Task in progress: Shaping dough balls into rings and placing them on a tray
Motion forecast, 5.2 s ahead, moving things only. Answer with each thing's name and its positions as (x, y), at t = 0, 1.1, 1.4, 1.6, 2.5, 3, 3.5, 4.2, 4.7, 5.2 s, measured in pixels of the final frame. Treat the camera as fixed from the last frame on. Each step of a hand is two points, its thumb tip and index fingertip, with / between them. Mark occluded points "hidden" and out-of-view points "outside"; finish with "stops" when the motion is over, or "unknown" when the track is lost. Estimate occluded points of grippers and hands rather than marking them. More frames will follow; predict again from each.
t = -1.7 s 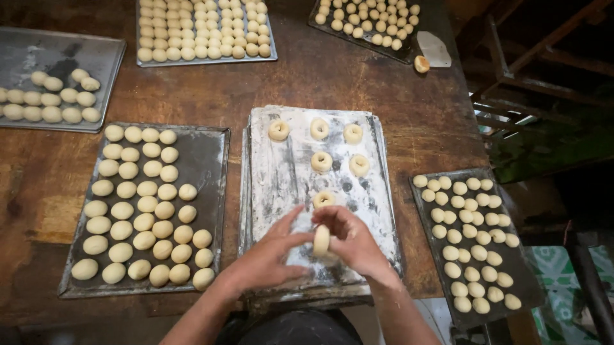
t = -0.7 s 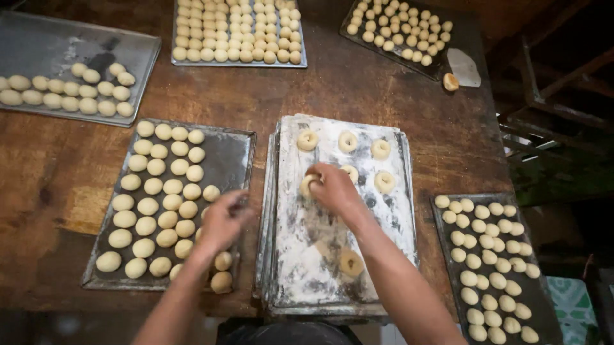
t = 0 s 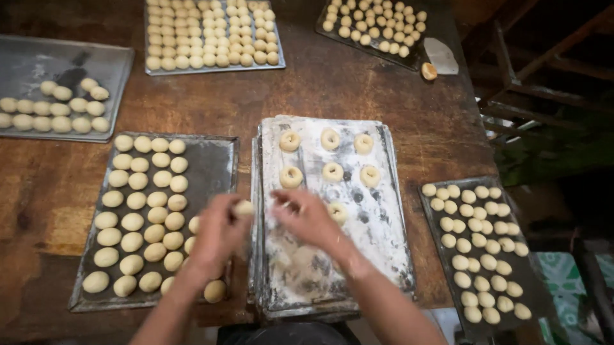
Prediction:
pale dough piece: (244, 208) (344, 261) (350, 258) (348, 264) (377, 216) stops
pale dough piece: (195, 225) (195, 225) (195, 225) (195, 225) (201, 225) (263, 222) (329, 224) (339, 233) (341, 238) (308, 219)
left hand: (254, 224)/(243, 203) (343, 294)/(350, 256) (343, 301)/(354, 261) (338, 302)/(353, 266) (207, 232)/(200, 215) (267, 234)/(260, 216) (331, 231)/(327, 223) (338, 273)/(345, 225) (334, 277)/(346, 240) (221, 232)/(216, 217)
right hand: (276, 215)/(272, 190) (341, 260)/(340, 238) (346, 253)/(343, 234) (344, 259)/(339, 235) (378, 220)/(382, 209) (330, 241)/(329, 222) (331, 227)/(334, 216) (340, 239)/(339, 207) (337, 239)/(335, 211) (306, 225)/(311, 216)

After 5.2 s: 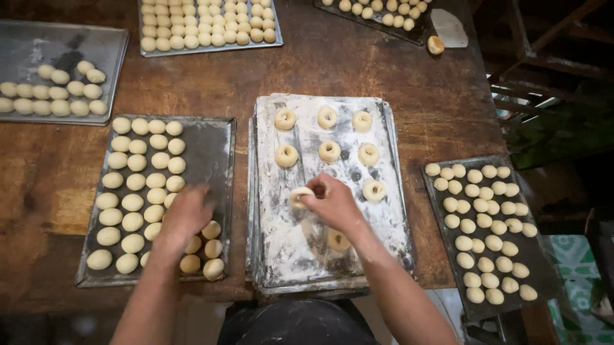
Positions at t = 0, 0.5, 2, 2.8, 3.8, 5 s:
pale dough piece: (302, 196) (289, 198) stops
pale dough piece: (211, 229) (216, 222) (388, 222) (388, 235) hidden hidden
pale dough piece: (213, 248) (213, 248) (213, 248) (213, 248) (333, 230) (338, 241)
left hand: (218, 210)/(214, 196) (212, 227)/(210, 218) (371, 262)/(376, 218) (225, 232)/(225, 216) (330, 240)/(332, 228) (337, 275)/(345, 225)
right hand: (300, 202)/(306, 193) (289, 196)/(293, 185) (364, 222)/(363, 202) (387, 241)/(386, 225) (333, 236)/(332, 226) (338, 246)/(329, 209)

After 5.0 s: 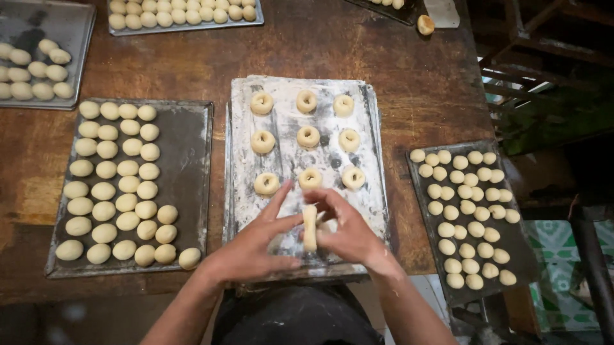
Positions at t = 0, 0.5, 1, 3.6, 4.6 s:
pale dough piece: (310, 228) (273, 234) (265, 232) hidden hidden
pale dough piece: (150, 151) (150, 151) (150, 151) (161, 121) (315, 168)
left hand: (306, 264)/(317, 212) (273, 242)/(275, 229) (249, 249)/(249, 231) unknown
right hand: (310, 234)/(303, 195) (347, 228)/(343, 210) (387, 239)/(389, 235) (164, 140)/(185, 131) (313, 177)/(311, 161)

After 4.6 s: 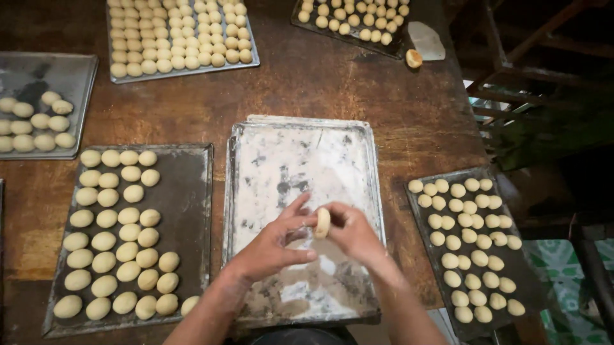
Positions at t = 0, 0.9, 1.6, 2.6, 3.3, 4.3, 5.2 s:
pale dough piece: (322, 222) (308, 232) (299, 148) stops
pale dough piece: (169, 262) (169, 262) (172, 260) (294, 228) (298, 243) (300, 189) (296, 189)
pale dough piece: (190, 306) (190, 306) (190, 306) (190, 306) (190, 306) (195, 304) (252, 247)
left hand: (319, 261)/(325, 223) (292, 272)/(313, 236) (170, 270)/(171, 261) (293, 236)/(293, 226) (289, 281)/(307, 242) (191, 315)/(202, 301) (244, 247)/(244, 241)
right hand: (319, 226)/(316, 209) (299, 232)/(304, 201) (304, 148)/(305, 140) (294, 236)/(299, 222) (292, 245)/(298, 218) (305, 186)/(310, 177) (258, 256)/(257, 233)

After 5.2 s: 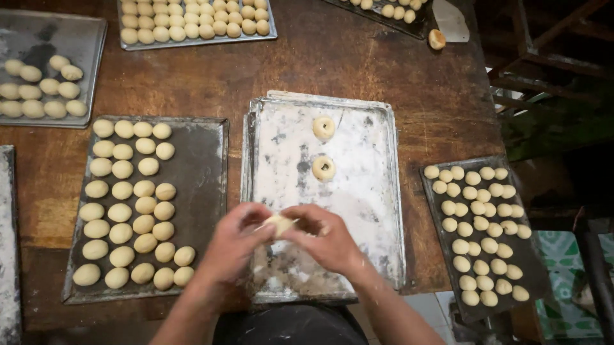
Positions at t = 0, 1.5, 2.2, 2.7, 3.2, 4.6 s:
pale dough piece: (279, 225) (330, 241) (334, 214) (318, 210) (324, 213) (324, 213)
pale dough piece: (184, 256) (184, 256) (185, 252) (186, 250) (308, 228) (332, 240)
left hand: (272, 225)/(271, 218) (311, 282)/(338, 243) (222, 239)/(221, 223) (186, 258)/(184, 252) (312, 248)/(298, 207) (310, 280)/(343, 235)
right hand: (287, 235)/(285, 211) (317, 242)/(323, 211) (335, 221)/(332, 206) (322, 208)/(327, 204) (310, 242)/(312, 215) (318, 246)/(324, 211)

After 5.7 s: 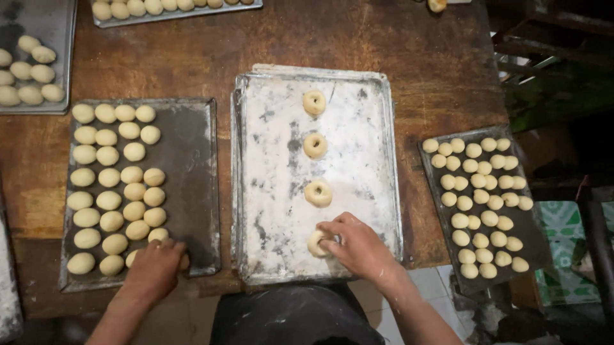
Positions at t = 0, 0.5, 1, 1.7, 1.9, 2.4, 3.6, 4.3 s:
pale dough piece: (181, 260) (305, 214) (341, 199) (327, 185) (325, 186) (277, 148) (276, 106) (276, 106)
pale dough piece: (146, 113) (146, 113) (146, 113) (146, 113) (146, 113) (146, 113) (246, 140) (327, 205)
left hand: (168, 268)/(179, 251) (301, 228)/(301, 197) (342, 206)/(342, 188) (315, 228)/(328, 195) (306, 228)/(324, 187) (280, 205)/(272, 156) (252, 152)/(241, 132) (331, 239)/(332, 195)
right hand: (322, 240)/(320, 225) (307, 220)/(306, 204) (346, 200)/(347, 192) (323, 183)/(319, 164) (310, 190)/(310, 158) (286, 148)/(276, 133) (305, 190)/(305, 170) (323, 204)/(323, 178)

